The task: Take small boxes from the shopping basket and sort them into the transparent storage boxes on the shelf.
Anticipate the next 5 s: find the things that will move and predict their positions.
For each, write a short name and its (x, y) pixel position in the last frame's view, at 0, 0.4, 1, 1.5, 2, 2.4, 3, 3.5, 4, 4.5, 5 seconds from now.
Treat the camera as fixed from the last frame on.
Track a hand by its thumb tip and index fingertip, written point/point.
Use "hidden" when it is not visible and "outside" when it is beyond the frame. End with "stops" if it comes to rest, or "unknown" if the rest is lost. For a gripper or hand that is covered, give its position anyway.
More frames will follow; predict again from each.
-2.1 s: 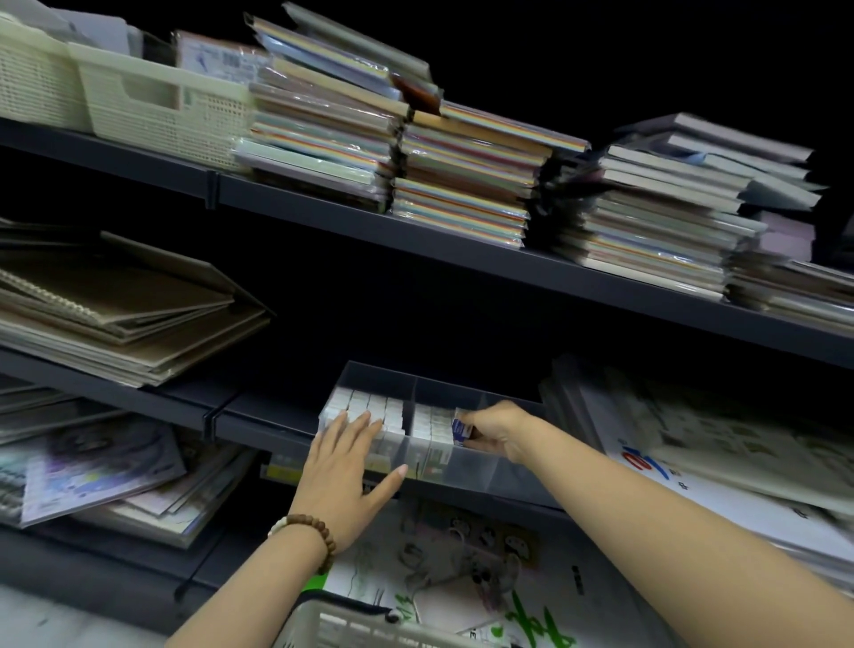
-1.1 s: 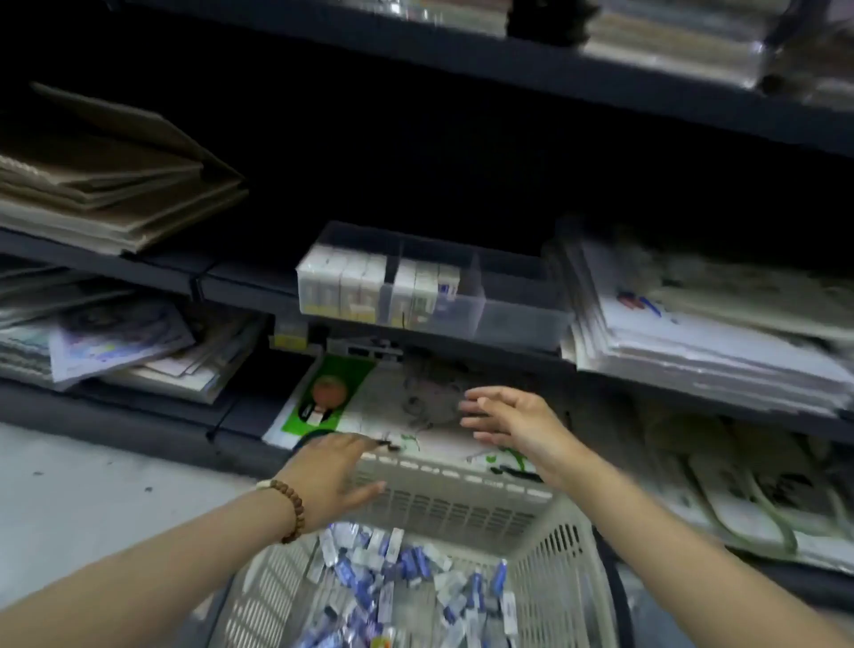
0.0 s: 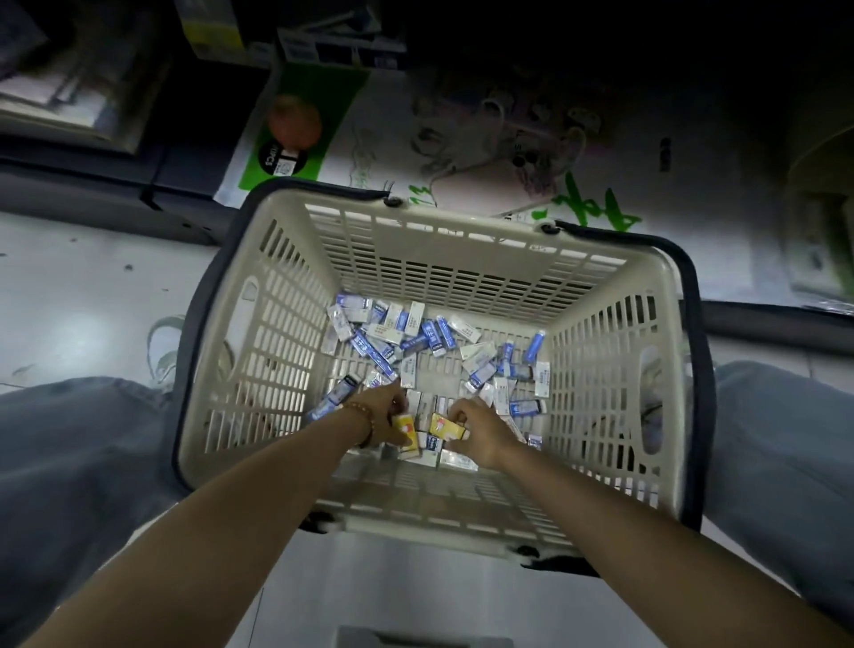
bunch of small yellow and blue boxes: (404, 430) (345, 328) (344, 357) (317, 324) (314, 320) (310, 325) (314, 321) (388, 140) outside outside outside
left hand: (407, 440)/(400, 411) (349, 341)/(338, 326) (328, 331)/(351, 346) (309, 332)/(311, 319) (306, 326)/(303, 314) (306, 325)/(302, 318) (307, 323)/(309, 322) (365, 123)/(376, 134) outside unknown
right hand: (446, 444)/(449, 422) (448, 442)/(454, 432) (357, 347)/(357, 335) (385, 406)/(397, 388) (374, 399)/(385, 396) (346, 369)/(375, 374) (356, 389)/(365, 379) (474, 118)/(438, 114) outside unknown

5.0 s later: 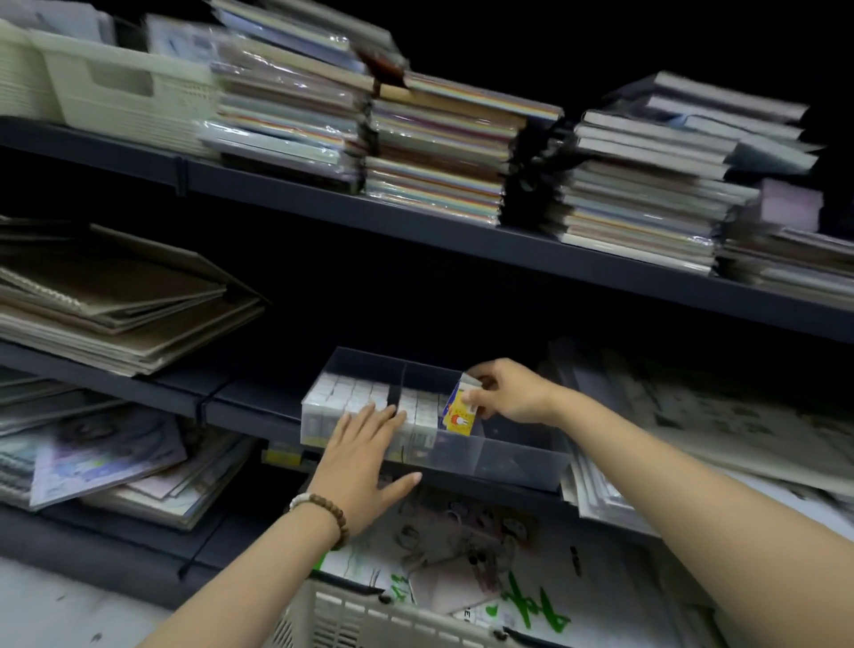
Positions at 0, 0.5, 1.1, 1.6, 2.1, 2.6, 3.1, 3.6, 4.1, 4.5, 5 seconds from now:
bunch of small yellow and blue boxes: (462, 405) (461, 407) (444, 432) stops
bunch of small white boxes: hidden hidden hidden hidden hidden hidden outside outside outside outside (528, 568)
left hand: (422, 462)/(404, 396) (421, 464)/(404, 398) (421, 464)/(404, 401) (415, 530)/(412, 468) outside outside outside outside outside outside (449, 589)/(455, 560)
right hand: (460, 393)/(460, 382) (458, 399)/(457, 385) (428, 447)/(440, 400) (489, 489)/(497, 444) outside outside outside outside outside outside (550, 561)/(512, 532)

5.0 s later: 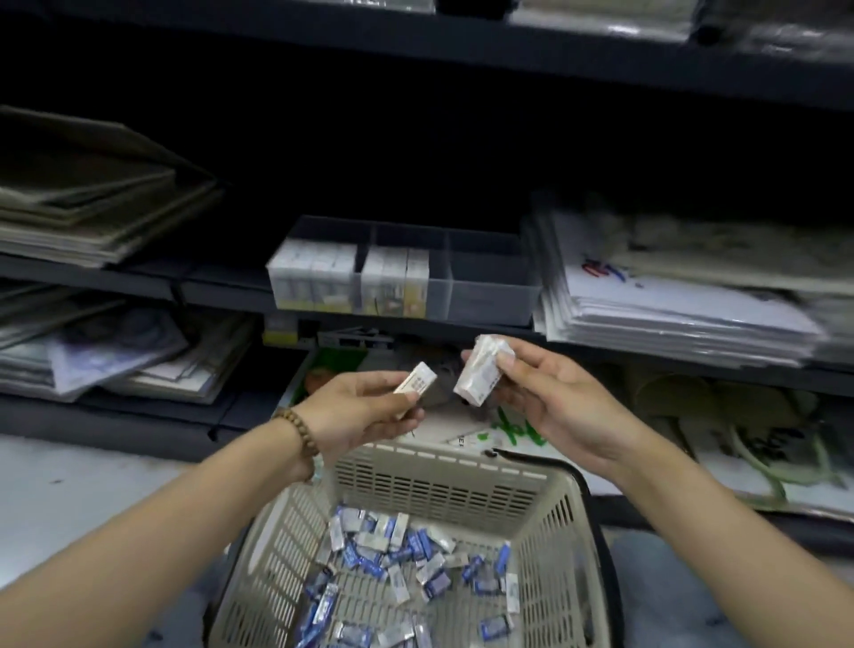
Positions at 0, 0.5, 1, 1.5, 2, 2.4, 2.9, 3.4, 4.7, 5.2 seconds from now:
bunch of small white boxes: (482, 370) (453, 384) (448, 367) (439, 285) (480, 234) (460, 272) (449, 275) (447, 276) hidden hidden
left hand: (417, 399)/(424, 380) (443, 369)/(463, 369) (457, 381)/(441, 361) (443, 300)/(427, 278) (397, 284)/(375, 243) (394, 291)/(377, 250) (382, 298)/(371, 251) (376, 299)/(369, 251) (394, 611)/(376, 640) (398, 605)/(380, 636)
right hand: (499, 360)/(469, 345) (469, 374)/(456, 353) (463, 363)/(457, 348) (453, 288)/(442, 275) (481, 229)/(490, 223) (455, 276)/(471, 259) (451, 273)/(455, 277) (445, 267)/(456, 273) outside/(479, 645) outside

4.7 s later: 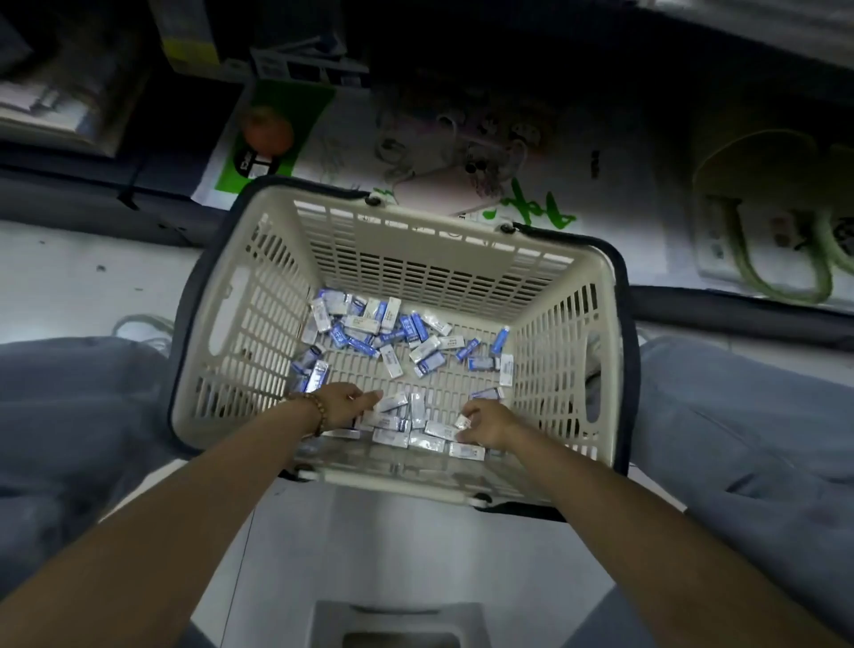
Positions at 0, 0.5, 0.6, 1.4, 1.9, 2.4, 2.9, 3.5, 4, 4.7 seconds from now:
bunch of small white boxes: (463, 422) (458, 424) (462, 422) (388, 354) (370, 370) (374, 362) (372, 130) outside outside outside
left hand: (379, 392)/(362, 413) (384, 387)/(367, 411) (385, 387)/(372, 402) (377, 350)/(383, 349) (384, 384)/(375, 368) (387, 341)/(387, 357) (383, 49)/(410, 118) outside outside outside
right hand: (454, 439)/(463, 416) (446, 436)/(454, 433) (444, 431)/(458, 424) (407, 341)/(415, 337) (467, 435)/(470, 438) (461, 436)/(463, 431) (520, 136)/(519, 124) outside outside outside

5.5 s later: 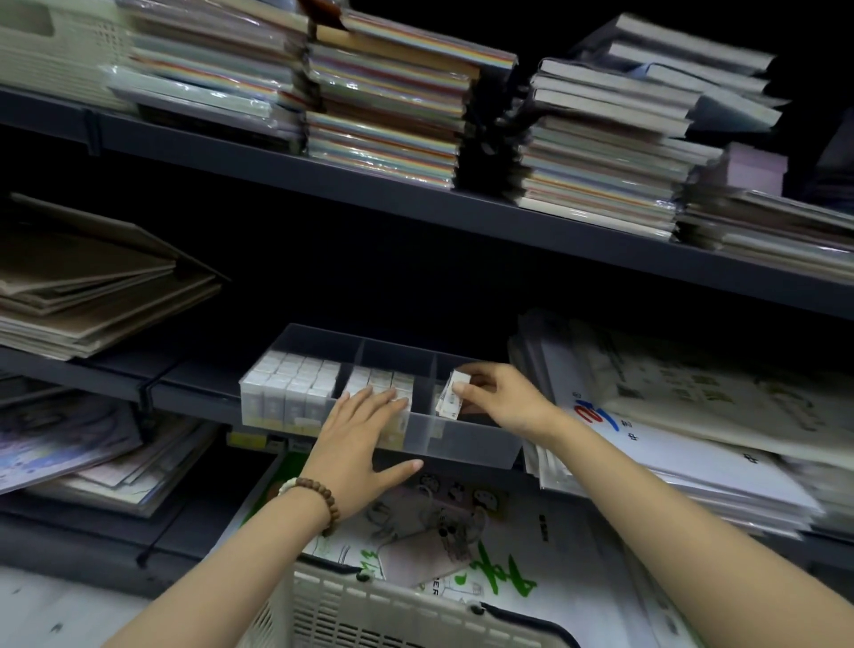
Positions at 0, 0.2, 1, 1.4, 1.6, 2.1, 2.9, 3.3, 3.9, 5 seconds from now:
bunch of small white boxes: (452, 395) (449, 404) (440, 428) stops
left hand: (425, 455)/(409, 386) (426, 454)/(410, 385) (415, 455)/(405, 386) (376, 605)/(376, 550) outside outside outside outside outside outside
right hand: (452, 386)/(453, 368) (444, 395)/(447, 371) (435, 430)/(441, 383) (464, 595)/(448, 567) outside outside outside outside outside outside

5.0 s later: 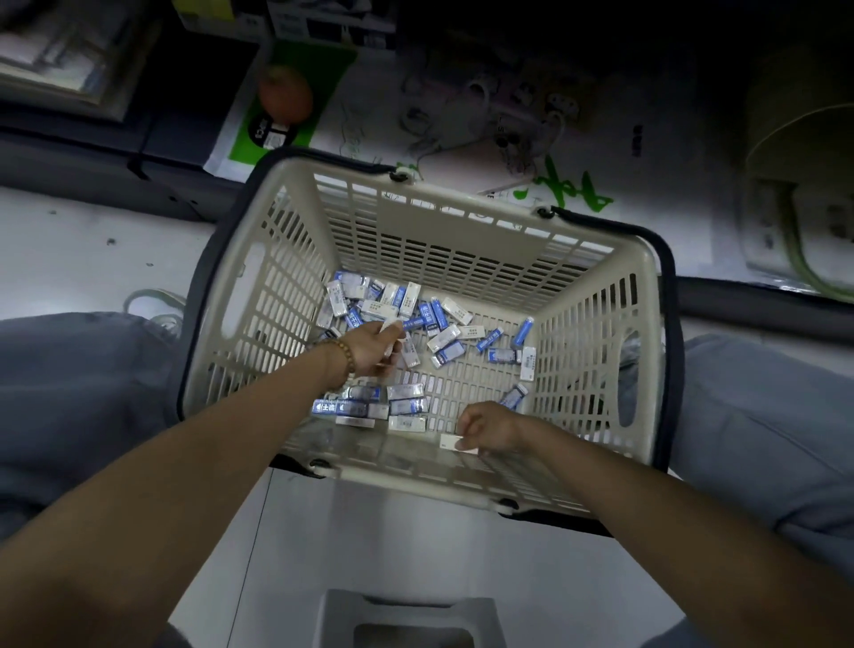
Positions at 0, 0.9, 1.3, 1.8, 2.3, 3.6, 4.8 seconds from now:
bunch of small white boxes: (391, 333) outside outside outside outside outside outside
left hand: (402, 320)/(404, 341) outside/(585, 8) outside outside outside outside outside
right hand: (460, 449)/(465, 438) outside outside outside outside outside outside

